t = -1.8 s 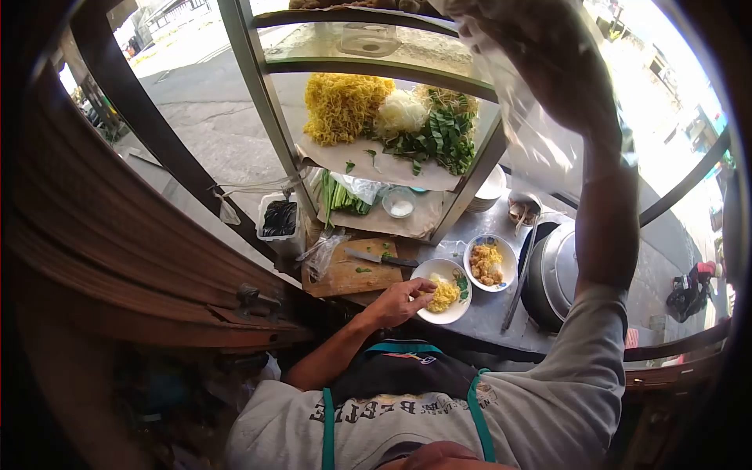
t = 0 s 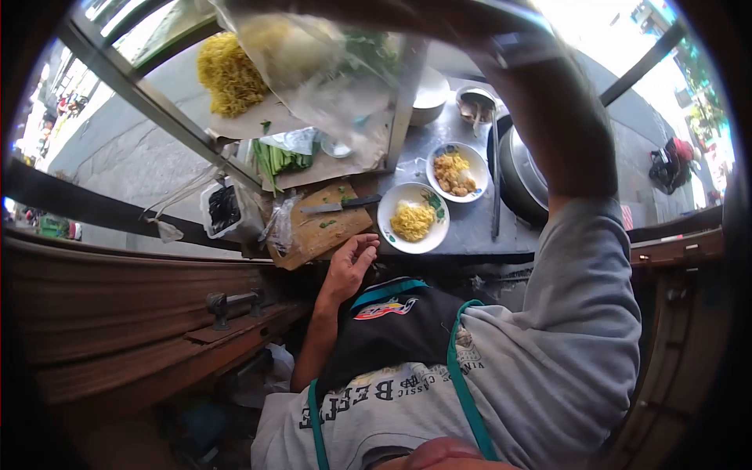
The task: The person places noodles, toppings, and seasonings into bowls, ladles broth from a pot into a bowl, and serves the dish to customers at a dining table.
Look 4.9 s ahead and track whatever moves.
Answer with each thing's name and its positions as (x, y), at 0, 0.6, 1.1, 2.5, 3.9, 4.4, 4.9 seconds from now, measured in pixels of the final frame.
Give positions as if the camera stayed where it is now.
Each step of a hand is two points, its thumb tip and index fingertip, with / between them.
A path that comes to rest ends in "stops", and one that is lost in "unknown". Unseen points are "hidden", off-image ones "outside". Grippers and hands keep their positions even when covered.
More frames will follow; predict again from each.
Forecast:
fried wonton piece: hidden hidden hidden (462, 155) (475, 138) (458, 150) (461, 158)
left hand: (378, 250)/(380, 239) (437, 237)/(438, 230) (457, 160)/(454, 160) (457, 163)/(455, 158) (474, 138)/(470, 143) (457, 150)/(446, 142) (464, 163)/(456, 153)
right hand: (350, 33)/(354, 2) (465, 175)/(462, 161) (479, 166)/(473, 162) (482, 158)/(476, 150) (480, 144)/(477, 139) (484, 152)/(480, 150) (477, 165)/(478, 159)

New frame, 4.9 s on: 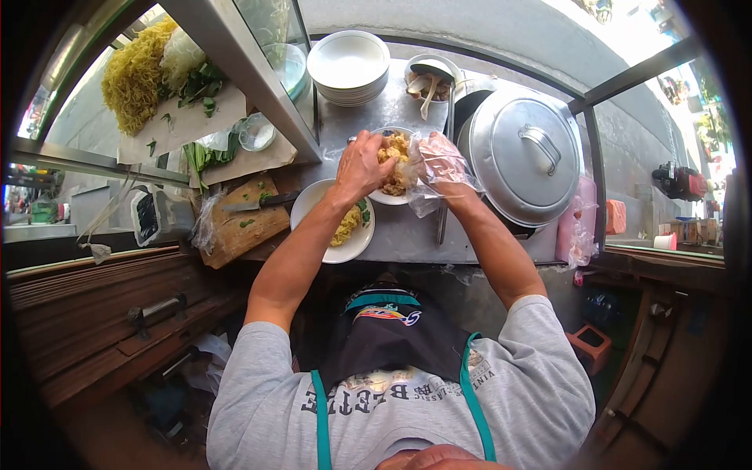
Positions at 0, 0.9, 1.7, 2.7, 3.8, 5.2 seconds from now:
small clear seasoning cup: (257, 132) (257, 132) (234, 199) (225, 222) (229, 214) (371, 174)
small green plastic spoon: hidden hidden hidden hidden (218, 183) (391, 174)
left hand: (393, 159)/(385, 145) (259, 224)/(261, 224) (220, 208)/(222, 211) (211, 227)/(216, 214) (203, 219)/(222, 204) (349, 172)/(357, 152)
right hand: (419, 158)/(422, 150) (414, 154)/(412, 148) (245, 119)/(240, 106) (268, 130)/(276, 124) (239, 187)/(236, 173) (409, 189)/(407, 183)

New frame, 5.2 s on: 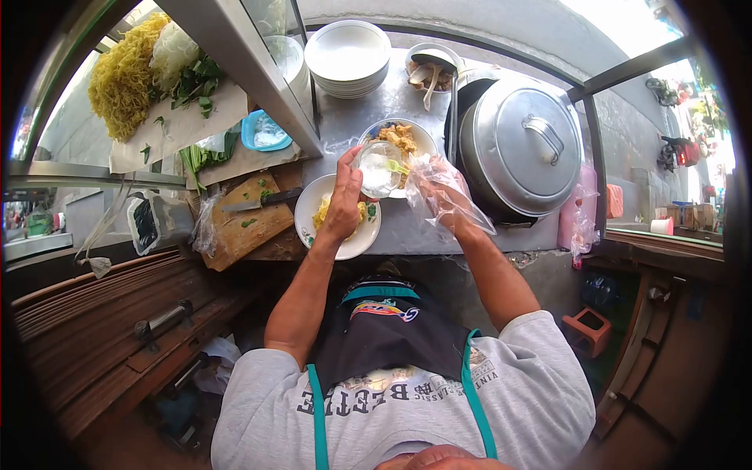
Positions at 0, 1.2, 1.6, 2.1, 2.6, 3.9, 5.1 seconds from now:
small clear seasoning cup: (378, 169) (355, 175) (243, 144) hidden hidden hidden hidden
blue plastic container: (267, 130) (267, 130) (267, 130) (267, 130) (277, 134) (349, 201) (349, 184)
small green plastic spoon: (397, 168) (419, 149) (403, 150) (420, 162) (384, 148) (361, 198) (361, 186)
left hand: (357, 169)/(364, 148) (328, 174)/(341, 156) (224, 140)/(227, 129) (272, 88)/(268, 85) (254, 140)/(249, 143) (330, 203)/(312, 212) (329, 188)/(313, 198)
right hand: (416, 183)/(414, 177) (436, 168)/(439, 161) (415, 169)/(414, 168) (424, 188)/(421, 180) (390, 176)/(388, 162) (371, 218)/(369, 213) (375, 205)/(380, 201)

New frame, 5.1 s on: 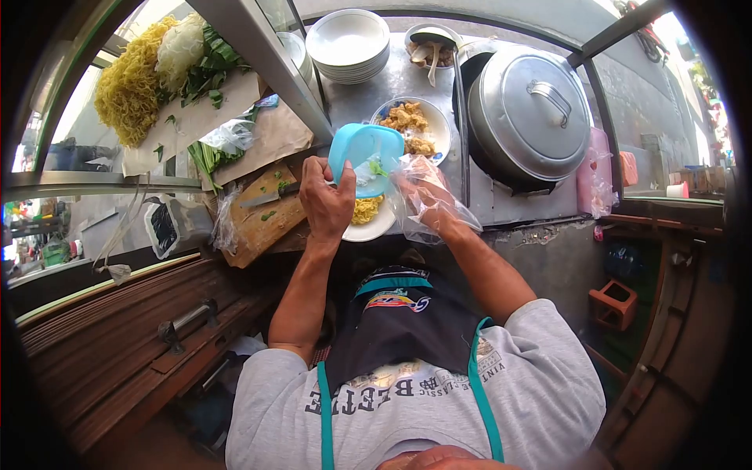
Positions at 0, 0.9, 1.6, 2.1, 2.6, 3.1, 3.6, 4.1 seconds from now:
blue plastic container: (365, 159) (336, 180) (276, 115) stops
small green plastic spoon: (377, 168) (341, 184) (286, 116) stops
metal spoon: hidden hidden hidden hidden hidden (295, 198) (448, 119) (430, 128)
metal spoon: hidden hidden hidden hidden hidden (284, 203) (358, 185) (251, 216)
left hand: (346, 165)/(331, 176) (310, 181)/(310, 196) (256, 187)/(258, 195) (239, 287)/(244, 289) (217, 286)/(222, 282) (307, 241)/(322, 238) (373, 219)/(384, 214) (274, 248)/(288, 236)
right hand: (394, 178)/(398, 175) (373, 186)/(372, 175) (274, 202)/(263, 179) (154, 240)/(153, 235) (126, 255)/(120, 246) (327, 199)/(327, 188) (464, 139)/(464, 143) (425, 131)/(428, 120)

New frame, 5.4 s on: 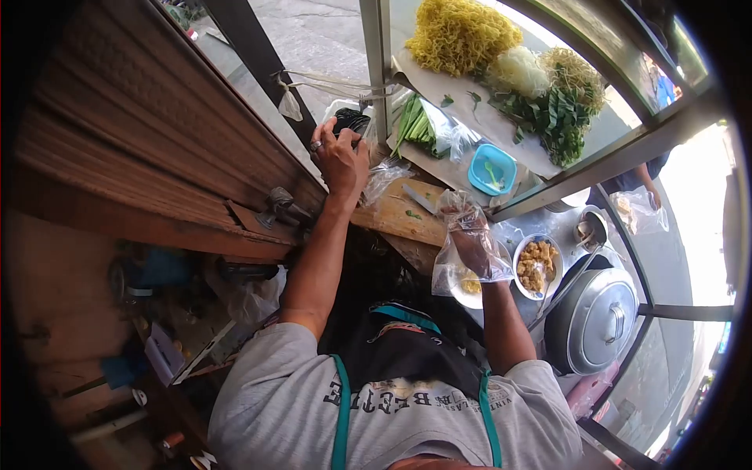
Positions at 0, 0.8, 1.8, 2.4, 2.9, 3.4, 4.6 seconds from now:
metal fork: hidden (363, 136) hidden hidden (455, 223) (561, 280) (545, 295)
left hand: (362, 143)/(355, 137) (335, 108)/(333, 106) (357, 141)/(349, 140) (356, 123)/(349, 123) (442, 187)/(441, 187) (478, 259)/(480, 257) unknown
right hand: (450, 222)/(447, 210) (472, 254)/(465, 241) (454, 245)/(451, 239) (462, 251)/(459, 243) (477, 267)/(473, 257) (552, 310)/(560, 304) unknown

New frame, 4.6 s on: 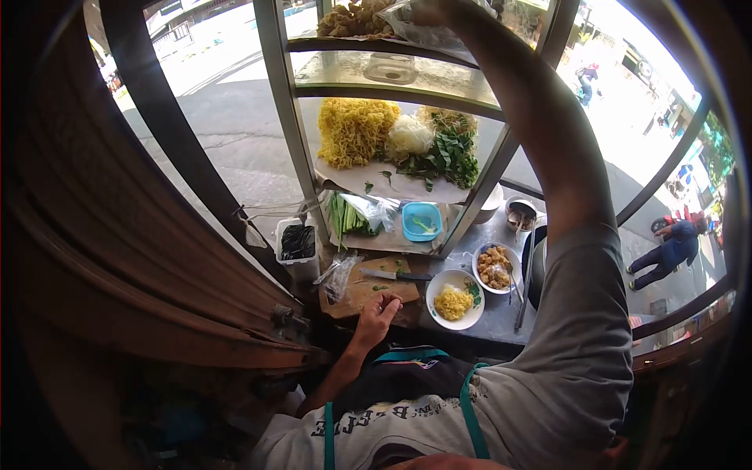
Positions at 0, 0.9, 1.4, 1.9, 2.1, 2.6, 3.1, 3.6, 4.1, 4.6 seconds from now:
aluminium pot lid: (574, 265) (574, 265) (574, 265) (578, 266) (576, 268) (637, 216) (631, 227) stops
long metal ladle: (530, 261) (530, 261) (530, 261) (530, 261) (530, 261) (530, 261) (530, 261) (530, 261) (550, 247) (621, 264)

